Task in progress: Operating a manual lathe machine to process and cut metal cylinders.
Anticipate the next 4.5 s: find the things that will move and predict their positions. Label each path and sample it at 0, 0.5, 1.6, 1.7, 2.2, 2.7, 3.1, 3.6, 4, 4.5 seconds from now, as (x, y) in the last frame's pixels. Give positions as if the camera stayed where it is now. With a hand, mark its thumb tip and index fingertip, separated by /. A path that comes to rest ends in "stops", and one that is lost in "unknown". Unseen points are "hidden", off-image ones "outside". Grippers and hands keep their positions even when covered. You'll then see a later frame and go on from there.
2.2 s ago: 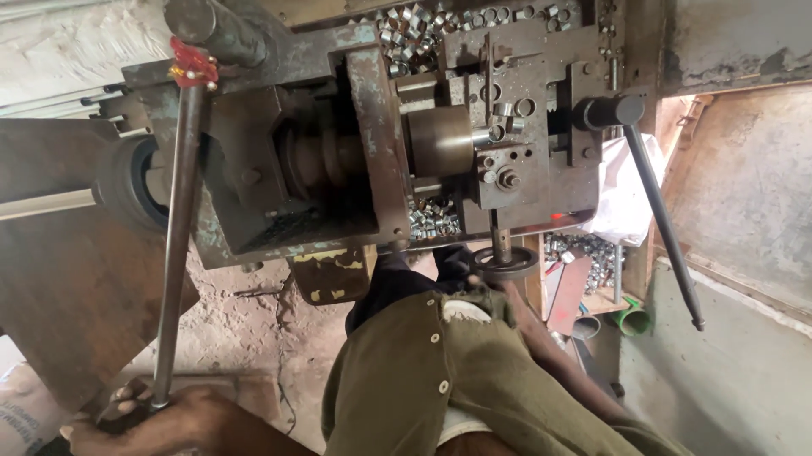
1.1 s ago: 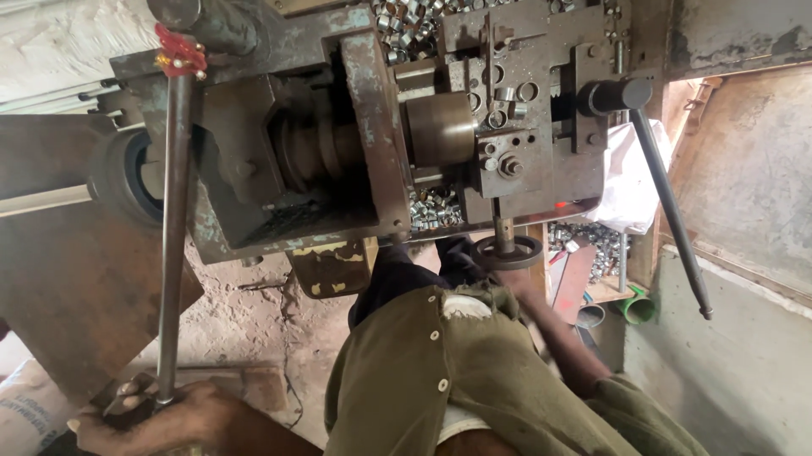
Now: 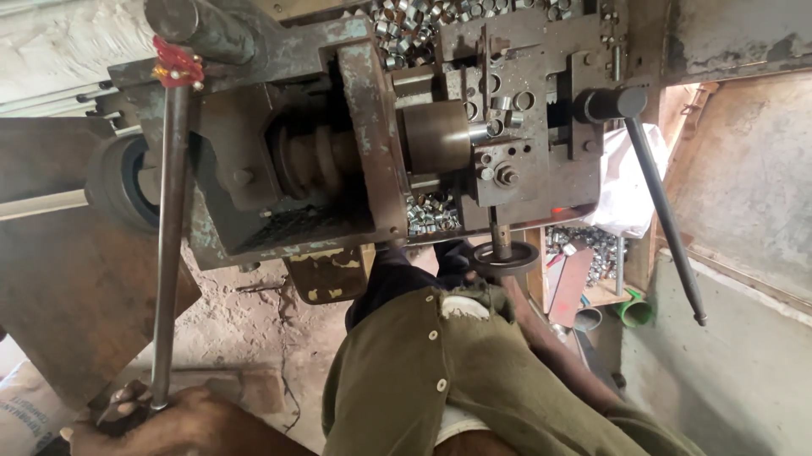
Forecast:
long steel lever with red cloth: (169, 243) (167, 245) (189, 238) (190, 239) (165, 242) (172, 244) (174, 243) (179, 234) (174, 237) (171, 241)
left hand: (130, 430)/(102, 418) (128, 432)/(85, 428) (153, 390)/(100, 419) (143, 385)/(103, 416) (103, 424)/(74, 426) (96, 426)/(102, 407) (102, 431)/(96, 410) (118, 416)/(97, 400) (153, 383)/(98, 418) (102, 425)/(90, 408)
right hand: (482, 281)/(479, 260) (552, 250)/(522, 266) (493, 264)/(489, 257) (503, 261)/(497, 257) (488, 266)/(491, 255) (556, 250)/(521, 260) (542, 252)/(523, 276) (515, 280)/(506, 274) (502, 251)/(492, 243) (498, 276)/(489, 261)

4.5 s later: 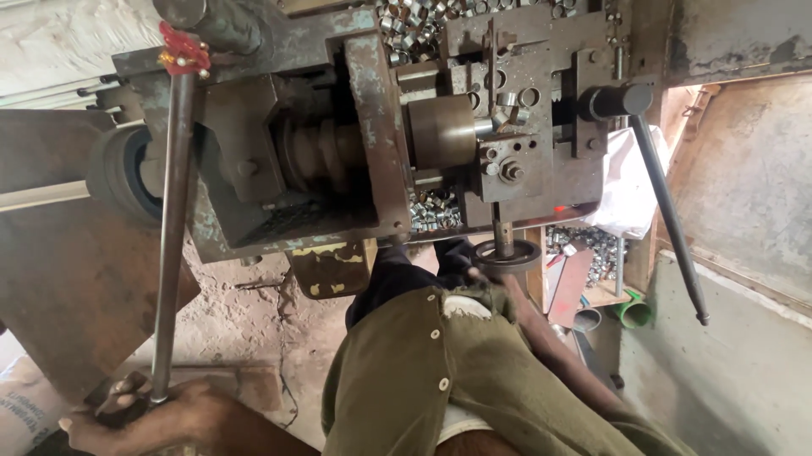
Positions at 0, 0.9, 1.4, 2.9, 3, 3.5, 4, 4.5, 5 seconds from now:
left hand: (98, 419)/(85, 402) (93, 433)/(104, 391) (96, 435)/(91, 403) (76, 423)/(106, 405) (94, 422)/(99, 407) (93, 418)/(95, 399) (127, 399)/(97, 405) (79, 418)/(104, 397) (78, 421)/(105, 400)
right hand: (498, 277)/(489, 262) (513, 258)/(500, 269) (492, 278)/(484, 271) (556, 249)/(536, 278) (554, 248)/(537, 278) (520, 264)/(510, 257) (493, 268)/(485, 262) (497, 276)/(493, 263) (561, 248)/(529, 268)

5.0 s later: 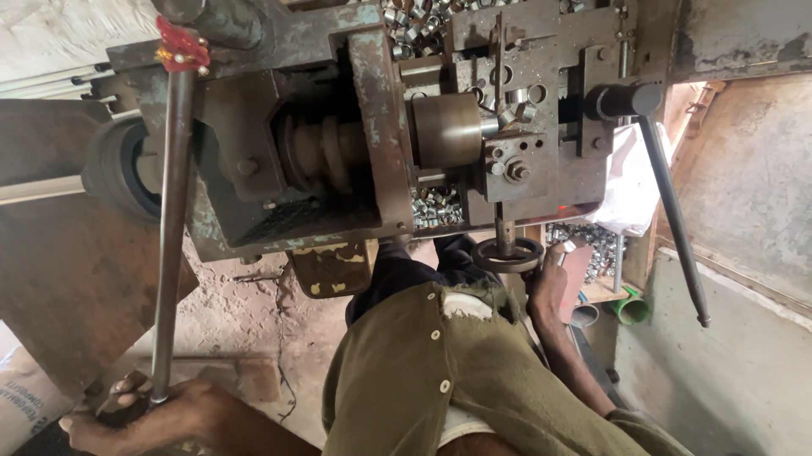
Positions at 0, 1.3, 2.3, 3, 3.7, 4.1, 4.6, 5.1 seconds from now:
left hand: (72, 419)/(99, 397) (140, 383)/(81, 412) (87, 423)/(94, 393) (92, 419)/(83, 396) (63, 421)/(91, 388) (67, 417)/(102, 394) (73, 425)/(103, 394) (75, 425)/(101, 393)
right hand: (562, 247)/(529, 266) (497, 258)/(492, 251) (563, 246)/(526, 256) (518, 259)/(513, 262) (496, 272)/(491, 261) (487, 277)/(486, 264) (561, 248)/(530, 273) (495, 253)/(492, 253)

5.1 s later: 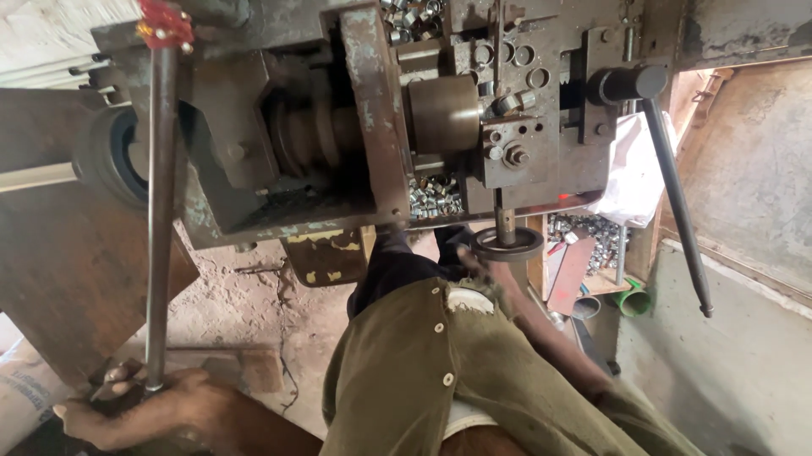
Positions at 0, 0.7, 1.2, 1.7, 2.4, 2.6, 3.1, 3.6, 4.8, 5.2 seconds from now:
left hand: (72, 419)/(100, 387) (139, 397)/(86, 404) (81, 423)/(75, 389) (73, 418)/(94, 386) (93, 418)/(87, 393) (147, 382)/(76, 401) (74, 414)/(91, 382) (67, 414)/(95, 387) (143, 386)/(89, 397) (145, 392)/(84, 394)
right hand: (496, 245)/(493, 246) (494, 248)/(490, 245) (491, 258)/(487, 251) (561, 240)/(537, 264) (520, 252)/(512, 252) (497, 277)/(493, 261) (500, 268)/(494, 249) (527, 250)/(510, 260) (491, 277)/(485, 265) (495, 260)/(490, 250)

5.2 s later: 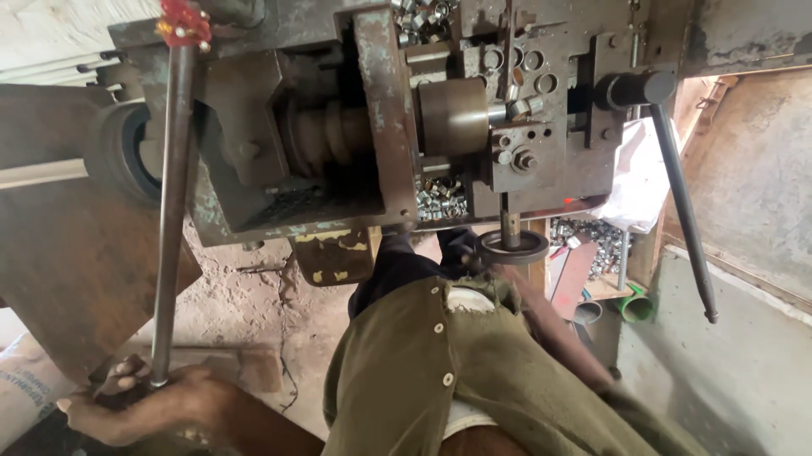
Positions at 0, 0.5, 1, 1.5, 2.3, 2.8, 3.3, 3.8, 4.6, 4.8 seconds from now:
left hand: (146, 389)/(84, 392) (71, 412)/(89, 385) (73, 414)/(101, 385) (113, 401)/(99, 384) (70, 410)/(95, 384) (69, 409)/(106, 388) (69, 410)/(103, 390) (147, 389)/(70, 401) (76, 406)/(95, 380) (72, 410)/(92, 383)
right hand: (495, 259)/(490, 250) (506, 258)/(499, 252) (565, 237)/(544, 267) (501, 247)/(499, 242) (507, 262)/(506, 248) (545, 244)/(519, 260) (561, 236)/(536, 260) (526, 259)/(514, 260) (511, 253)/(508, 242) (495, 258)/(486, 256)

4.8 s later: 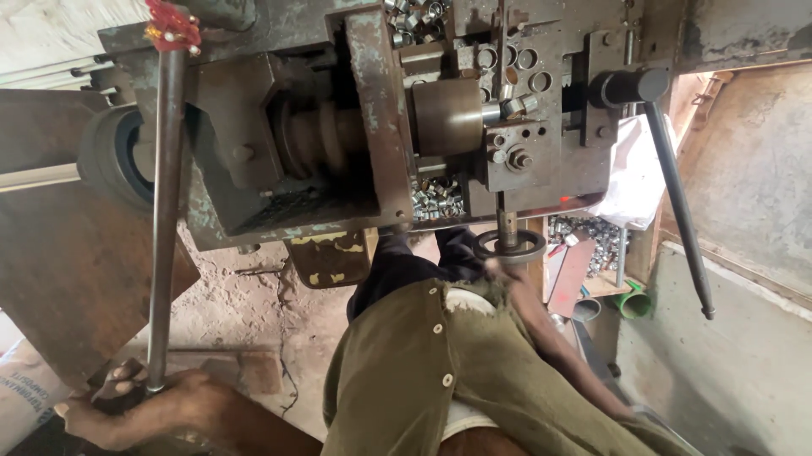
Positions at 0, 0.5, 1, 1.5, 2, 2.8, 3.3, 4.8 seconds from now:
long steel lever with red cloth: (165, 220) (166, 216) (169, 213) (182, 213) (166, 214) stops
left hand: (75, 411)/(96, 384) (75, 411)/(107, 385) (195, 372)/(79, 398) (130, 391)/(100, 386) (72, 410)/(102, 385) (73, 414)/(98, 385) (85, 406)/(110, 381) (76, 412)/(98, 383)
right hand: (496, 261)/(488, 259) (567, 236)/(541, 263) (491, 249)/(494, 241) (502, 254)/(495, 245) (503, 254)/(501, 251) (569, 241)/(537, 255) (531, 255)/(517, 258) (567, 239)/(532, 261)

